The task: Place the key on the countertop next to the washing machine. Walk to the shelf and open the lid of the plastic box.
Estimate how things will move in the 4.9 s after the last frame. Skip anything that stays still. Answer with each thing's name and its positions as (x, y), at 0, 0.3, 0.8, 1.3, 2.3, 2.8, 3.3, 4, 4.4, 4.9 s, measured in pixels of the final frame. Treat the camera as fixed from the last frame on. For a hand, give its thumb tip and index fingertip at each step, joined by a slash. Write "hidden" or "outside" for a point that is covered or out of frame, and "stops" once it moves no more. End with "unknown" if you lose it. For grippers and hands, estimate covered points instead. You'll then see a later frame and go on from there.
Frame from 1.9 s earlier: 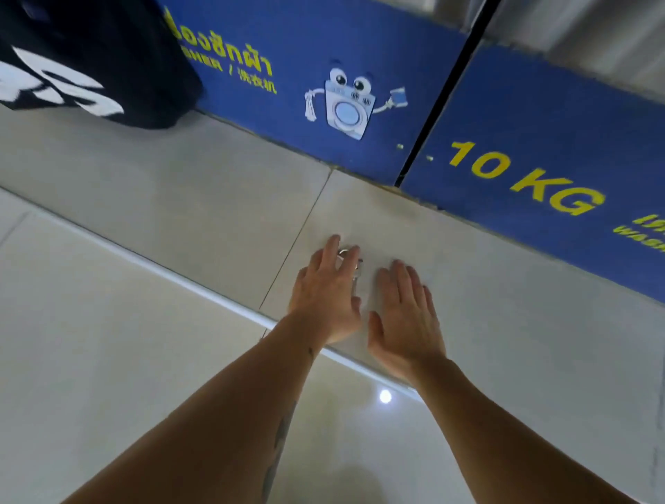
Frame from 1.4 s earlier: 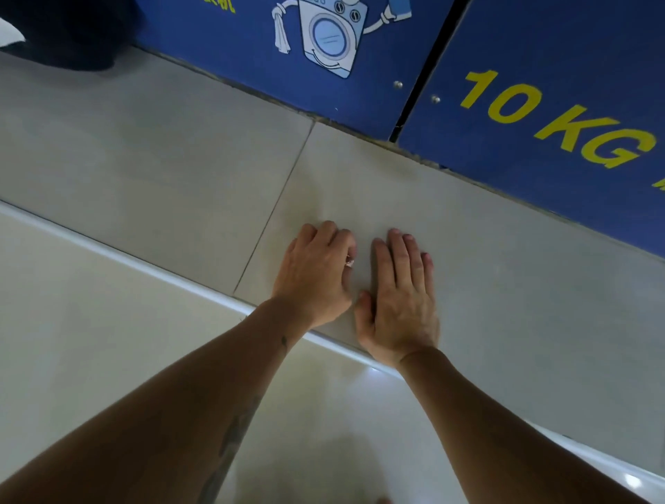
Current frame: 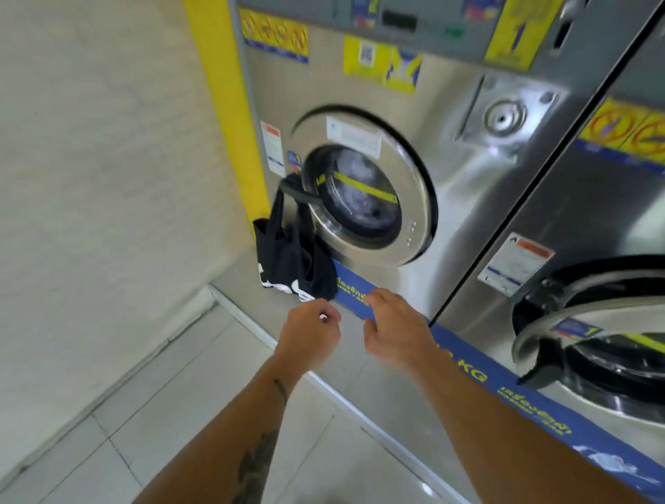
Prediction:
left hand: (323, 320)/(340, 320) (264, 303)/(285, 296) outside unknown
right hand: (370, 317)/(367, 298) (333, 288)/(325, 265) outside unknown

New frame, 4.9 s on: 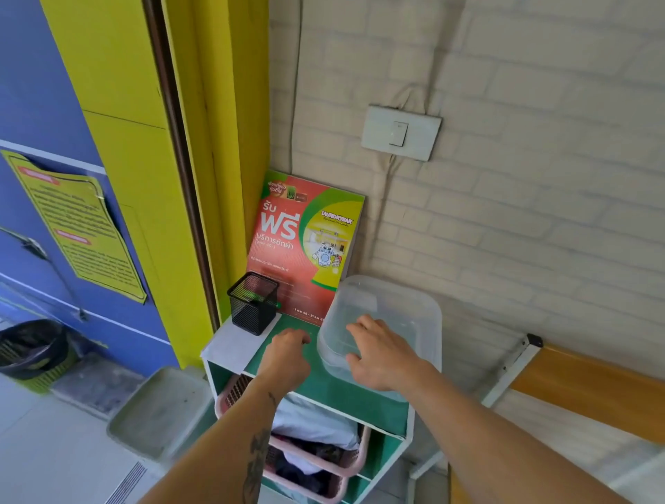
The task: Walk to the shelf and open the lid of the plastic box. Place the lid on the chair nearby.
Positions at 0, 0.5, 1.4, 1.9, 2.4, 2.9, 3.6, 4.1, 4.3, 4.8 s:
clear plastic box lid: (380, 326) (380, 326) (382, 327) (383, 325) (384, 324) (383, 325) (408, 322) (543, 398) (608, 463) outside
left hand: (293, 359)/(308, 340) (306, 346)/(310, 329) (316, 360)/(324, 334) (319, 359)/(325, 333) (330, 312)/(328, 299) (360, 321)/(345, 299) (385, 319)/(375, 293) (523, 391)/(502, 352) (590, 460)/(563, 410) outside
right hand: (352, 351)/(354, 330) (349, 353)/(351, 324) (334, 363)/(347, 319) (335, 339)/(353, 321) (390, 332)/(401, 305) (405, 335)/(435, 314) (442, 326)/(464, 307) (592, 421)/(616, 396) (657, 495)/outside outside

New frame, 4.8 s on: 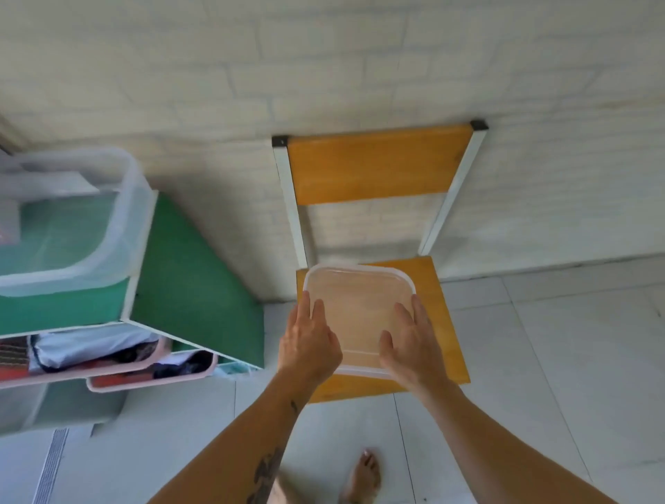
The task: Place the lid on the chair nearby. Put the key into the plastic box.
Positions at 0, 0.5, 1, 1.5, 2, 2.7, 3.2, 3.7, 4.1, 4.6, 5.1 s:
silver keys on a ring: outside outside outside outside outside outside outside outside (0, 218) (61, 237) (61, 237)
left hand: (327, 327)/(320, 298) (331, 341)/(332, 319) (316, 324)/(320, 305) (233, 295)/(254, 274) outside/(20, 251) outside outside outside (15, 222)/(35, 202) outside (32, 210)/(54, 193)
right hand: (385, 329)/(398, 303) (375, 345)/(384, 321) (362, 334)/(375, 311) (305, 292)/(309, 254) (82, 265)/(90, 207) (14, 287)/(27, 276) (16, 280)/(21, 286) (28, 280)/(32, 283) (56, 289)/(46, 282) (22, 282)/(31, 272) (169, 254)/(178, 226)

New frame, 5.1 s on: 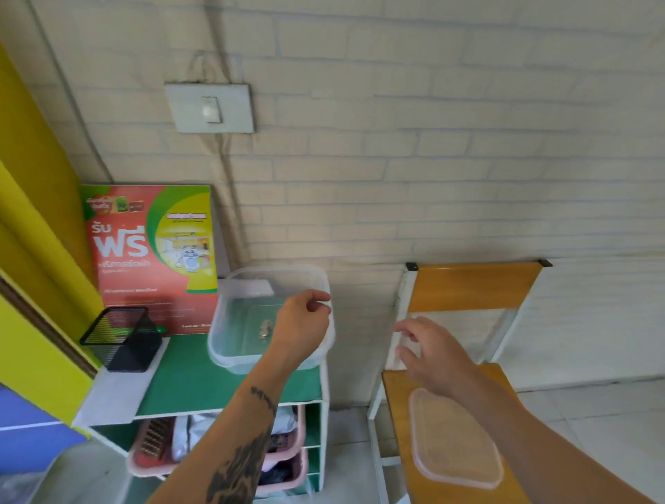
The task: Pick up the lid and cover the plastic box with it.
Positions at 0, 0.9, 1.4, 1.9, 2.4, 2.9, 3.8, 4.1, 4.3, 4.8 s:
clear plastic box lid: (454, 439) (454, 439) (455, 430) (478, 421) (507, 339) (406, 292) (266, 310) stops
left hand: (320, 311)/(333, 301) (451, 432)/(432, 409) (443, 437)/(427, 414) (452, 416)/(442, 395) (468, 335)/(452, 310) (364, 291)/(349, 264) (224, 311)/(225, 288) (225, 309)/(226, 288) (225, 310)/(226, 289) (256, 306)/(248, 279)
right hand: (398, 345)/(394, 326) (503, 453)/(502, 424) (470, 454)/(476, 424) (496, 428)/(499, 409) (526, 342)/(530, 319) (427, 293)/(433, 268) (284, 306)/(298, 285) (285, 307)/(297, 284) (286, 308)/(297, 286) (275, 305)/(288, 274)

